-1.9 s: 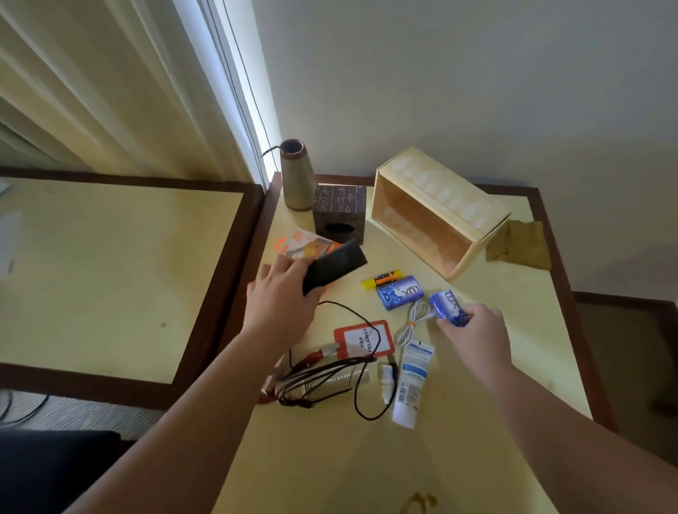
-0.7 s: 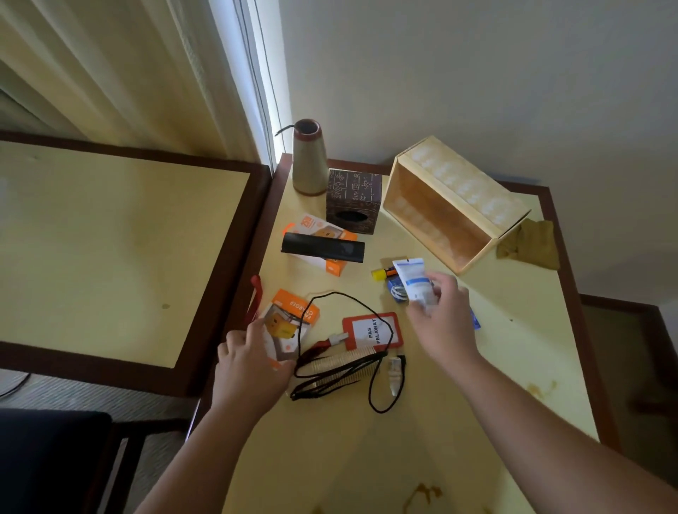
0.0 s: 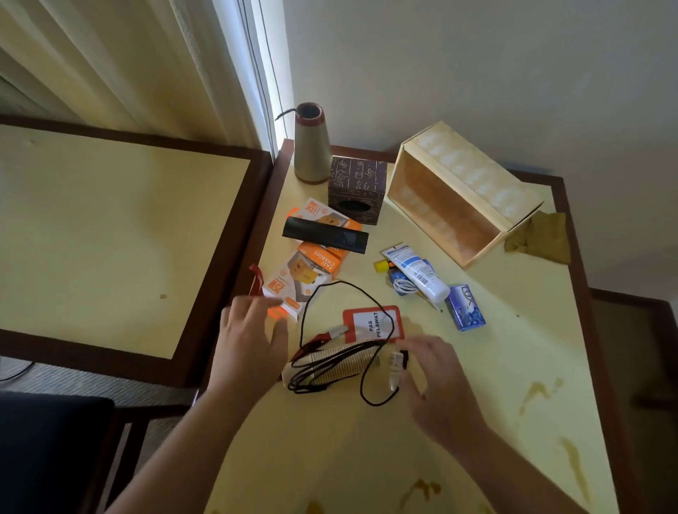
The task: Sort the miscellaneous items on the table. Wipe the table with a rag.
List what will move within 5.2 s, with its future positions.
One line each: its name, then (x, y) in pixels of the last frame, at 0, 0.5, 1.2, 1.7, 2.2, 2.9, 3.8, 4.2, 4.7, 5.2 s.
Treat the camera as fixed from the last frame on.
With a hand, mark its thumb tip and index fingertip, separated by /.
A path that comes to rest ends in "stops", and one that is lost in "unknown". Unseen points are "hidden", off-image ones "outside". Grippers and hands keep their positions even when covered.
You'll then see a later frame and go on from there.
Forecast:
coiled black cable: (338, 364) (349, 350) (362, 332) stops
cream ribbed comb: (334, 365) (350, 352) (361, 335) stops
small white spray bottle: (396, 370) (399, 341) (410, 332) stops
mustard yellow rag: (540, 236) (540, 236) (540, 236) (539, 240) (541, 369) (461, 433) (251, 451) (234, 436) outside outside
left hand: (285, 322)/(280, 302) (331, 370)/(320, 337) (327, 400)/(278, 364) (315, 369)/(287, 329) (348, 421)/(320, 385) (329, 438)/(319, 395) outside/(171, 491) outside/(160, 495) (210, 500)/(212, 460) (306, 445)/(307, 415)
right hand: (409, 366)/(401, 343) (397, 364)/(390, 348) (484, 340)/(496, 319) (514, 242)/(525, 222) (523, 387)/(515, 368) (435, 430)/(446, 391) (219, 461)/(225, 412) (206, 438)/(213, 394) outside/(240, 477) outside/(331, 478)

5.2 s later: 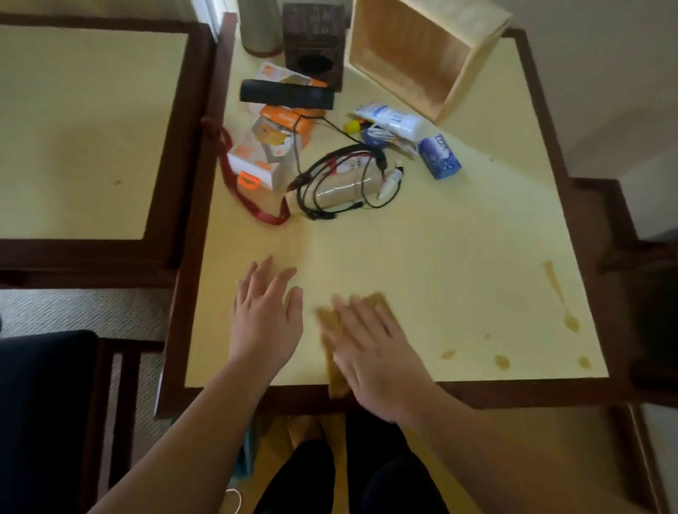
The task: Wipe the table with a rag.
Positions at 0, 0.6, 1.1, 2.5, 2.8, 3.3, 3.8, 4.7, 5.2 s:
mustard yellow rag: (358, 337) (518, 323) (567, 317) (507, 184) (524, 179) (442, 263) (296, 292) (135, 388) (264, 304)
left hand: (297, 289)/(294, 269) (384, 261)/(371, 242) (390, 263)/(370, 242) (386, 266)/(367, 243) (387, 265)/(367, 244) (369, 263)/(363, 257) (242, 345)/(232, 322) (106, 370)/(74, 347) (201, 322)/(193, 299)
right hand: (341, 351)/(327, 311) (492, 357)/(470, 321) (532, 364)/(503, 334) (475, 204)/(492, 180) (494, 192)/(497, 166) (408, 291)/(405, 254) (284, 298)/(282, 261) (177, 394)/(150, 362) (279, 310)/(249, 284)

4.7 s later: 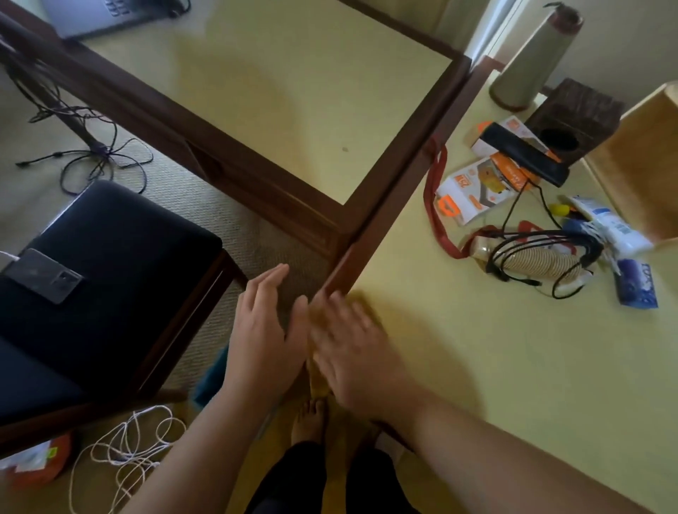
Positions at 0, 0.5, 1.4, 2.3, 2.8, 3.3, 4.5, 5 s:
mustard yellow rag: (339, 334) (453, 328) outside outside outside outside (441, 343) (341, 356)
left hand: (302, 299)/(285, 265) (377, 305)/(375, 281) (528, 348)/(512, 315) (528, 346)/(505, 313) (537, 348)/(508, 314) (516, 345)/(494, 312) (356, 386)/(350, 347) (315, 354)/(310, 313)
right hand: (321, 349)/(312, 308) (431, 335)/(420, 296) outside outside outside outside (411, 331)/(423, 296) (333, 375)/(308, 339)

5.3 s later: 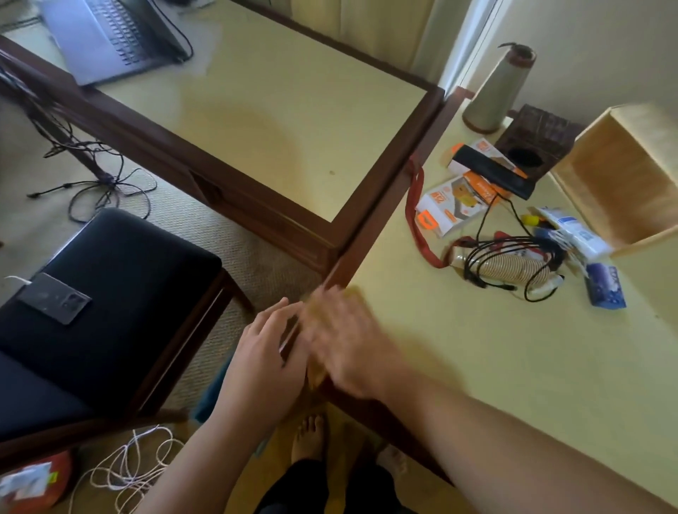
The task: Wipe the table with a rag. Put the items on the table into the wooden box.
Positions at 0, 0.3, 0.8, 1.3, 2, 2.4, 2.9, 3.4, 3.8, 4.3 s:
mustard yellow rag: (334, 329) (377, 322) (513, 446) (622, 480) outside outside outside stops
light wooden box: (623, 178) (623, 178) (623, 178) (623, 178) (623, 178) (623, 178) (623, 178) (623, 178) (629, 180) outside
left hand: (308, 330)/(304, 298) (352, 329)/(337, 300) (454, 340)/(435, 308) (528, 359)/(518, 334) (534, 345)/(518, 311) (541, 347)/(517, 313) (535, 351)/(515, 317) outside (606, 127)/(604, 113) outside
right hand: (317, 344)/(309, 308) (356, 333)/(352, 303) (506, 472)/(479, 437) (599, 497)/(583, 453) outside (677, 236)/outside (663, 308)/outside outside outside outside

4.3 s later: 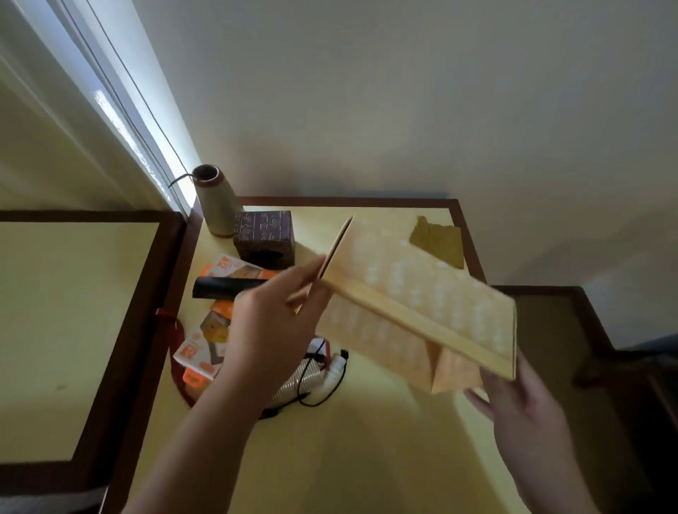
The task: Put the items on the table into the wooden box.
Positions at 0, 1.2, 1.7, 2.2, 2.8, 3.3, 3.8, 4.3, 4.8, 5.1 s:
long flat black case: (235, 288) (235, 288) (235, 288) (235, 288) (235, 288) (235, 288) (235, 288) (235, 288) (235, 288) (214, 331)
orange and white charger box: (211, 342) (211, 342) (225, 329) (157, 389) outside outside outside outside stops
light wooden box: (415, 307) (335, 509) (336, 507) (338, 504) (331, 501) (330, 502) (332, 508) (335, 509) outside outside
left hand: (327, 283)/(325, 252) (247, 465)/(231, 495) (230, 351)/(194, 321) (164, 419)/(134, 394) outside/(308, 501) outside outside (320, 511)/(306, 505) (218, 298)/(240, 256) (214, 307)/(225, 279)
right hand: (485, 356)/(499, 325) (410, 455)/(405, 443) (413, 455)/(410, 444) (411, 456)/(408, 442) (415, 458)/(410, 450) stops

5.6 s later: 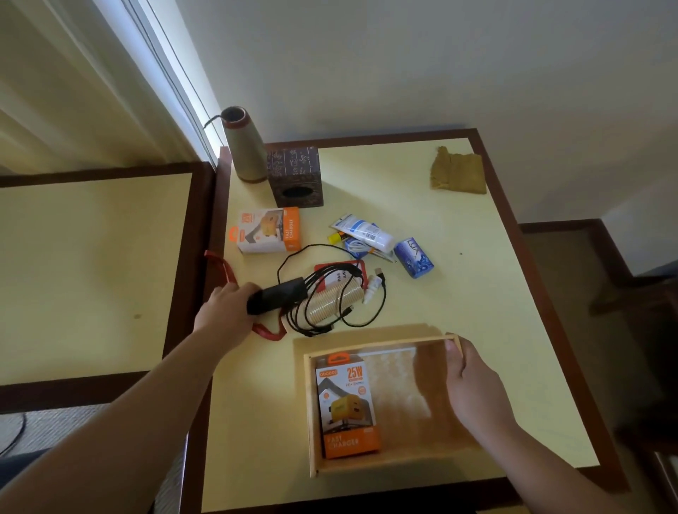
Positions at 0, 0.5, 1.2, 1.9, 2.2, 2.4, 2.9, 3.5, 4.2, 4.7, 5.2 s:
white and blue tube: (364, 232) (364, 232) (364, 232) (364, 232) (364, 232) (364, 232) (364, 232) (364, 232) (364, 232) (361, 230) (454, 306)
orange and white charger box: (347, 408) (347, 408) (347, 408) (347, 408) (347, 408) (373, 419) (352, 413) (342, 373) stops
orange and white charger box: (267, 230) (273, 228) (373, 332) (439, 404) (429, 409) (422, 409) (395, 406) (392, 402) (401, 406) stops
left hand: (257, 314)/(260, 290) (273, 238)/(278, 193) (346, 359)/(365, 284) (400, 439)/(446, 416) (396, 433)/(422, 392) (373, 414)/(373, 380) (363, 410)/(337, 362) (397, 409)/(372, 361) (397, 412)/(378, 387) (394, 405)/(382, 375) (392, 408)/(378, 377)
right hand: (451, 342)/(448, 340) (454, 345)/(451, 343) (456, 342)/(449, 340) (454, 340)/(443, 337) (460, 362)/(457, 342) (423, 427)/(402, 380) (381, 423)/(376, 352) (392, 418)/(383, 353) (389, 316)/(404, 327) (369, 244)/(375, 230) (465, 319)/(472, 270)

